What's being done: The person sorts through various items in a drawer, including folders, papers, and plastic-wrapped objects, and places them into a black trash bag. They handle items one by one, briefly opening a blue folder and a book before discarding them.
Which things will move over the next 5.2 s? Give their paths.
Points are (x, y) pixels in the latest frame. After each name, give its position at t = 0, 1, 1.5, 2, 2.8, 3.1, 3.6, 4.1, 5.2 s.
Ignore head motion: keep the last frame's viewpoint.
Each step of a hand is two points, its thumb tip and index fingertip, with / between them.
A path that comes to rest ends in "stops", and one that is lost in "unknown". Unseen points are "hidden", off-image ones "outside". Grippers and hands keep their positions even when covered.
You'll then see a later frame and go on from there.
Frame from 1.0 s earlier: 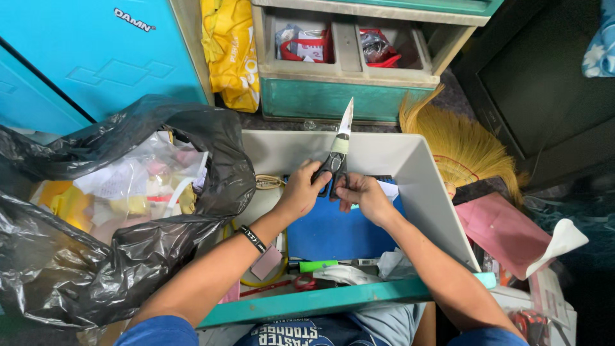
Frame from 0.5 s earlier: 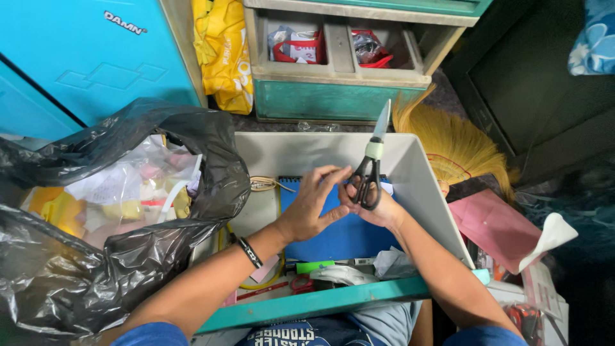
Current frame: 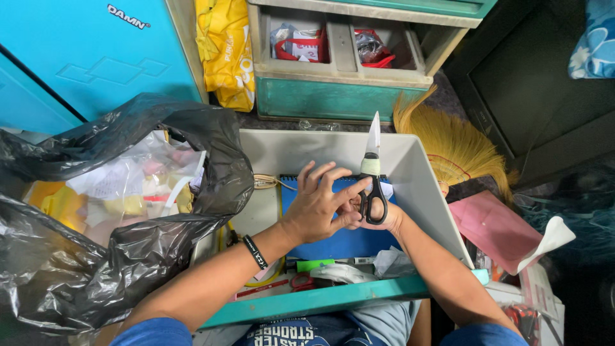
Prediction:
black-handled scissors: (371, 171) (472, 220) (460, 190) stops
teal clothespin: hidden (348, 198) (349, 200) (381, 198) (452, 194) stops
white paper note with writing: (386, 189) (386, 189) (386, 189) (386, 189) (373, 180) (368, 191) (362, 205) hidden (357, 198)
crumpled grayish tissue: (392, 263) (392, 263) (392, 263) (392, 263) (392, 263) (397, 270) (361, 191) hidden hidden
long crumpled white paper: (343, 274) (343, 274) (343, 274) (343, 274) (343, 274) (357, 276) (343, 246) (342, 238) (313, 176)
green mini hand pump: (315, 264) (315, 264) (315, 264) (315, 264) (315, 264) (303, 272) (285, 283) (283, 262) (291, 197)
white marker with black cap: (362, 260) (362, 260) (362, 260) (362, 260) (362, 260) (362, 260) (347, 206) (342, 186) (338, 166)
left hand: (359, 218)/(367, 184) (333, 271)/(345, 256) (318, 263)/(317, 254) (260, 182)/(260, 175) (289, 215)/(294, 203) (315, 299)/(338, 276) (312, 302)/(329, 272) (310, 251)/(327, 232) (298, 188)/(291, 170)
right hand: (361, 207)/(353, 211) (476, 201)/(485, 201) (358, 205)/(346, 195) (461, 168)/(494, 163) (383, 180)/(375, 167) (378, 268)/(394, 251) (361, 205)/(360, 197) (365, 209)/(353, 200) (352, 176)/(350, 166)

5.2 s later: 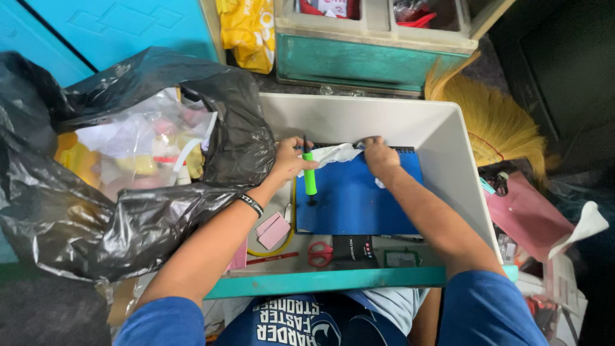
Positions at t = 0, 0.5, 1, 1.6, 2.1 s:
white paper note with writing: (381, 182) (391, 203) (406, 236) (369, 215) (362, 219)
long crumpled white paper: (333, 154) (339, 151) (347, 158) (328, 155) (328, 154)
green mini hand pump: (309, 174) (321, 179) (335, 195) (339, 202) (335, 204)
white marker with black cap: (361, 145) (372, 168) (388, 200) (362, 170) (350, 173)
thin metal tool: (406, 237) (392, 226) (379, 213) hidden hidden
left hand: (317, 166)/(311, 146) (330, 172)/(327, 151) (343, 186)/(346, 167) (348, 178)/(355, 169) (350, 182)/(349, 176)
right hand: (374, 157)/(373, 146) (406, 235)/(403, 225) (383, 224)/(379, 220) (351, 189)/(347, 185) (338, 196)/(342, 195)

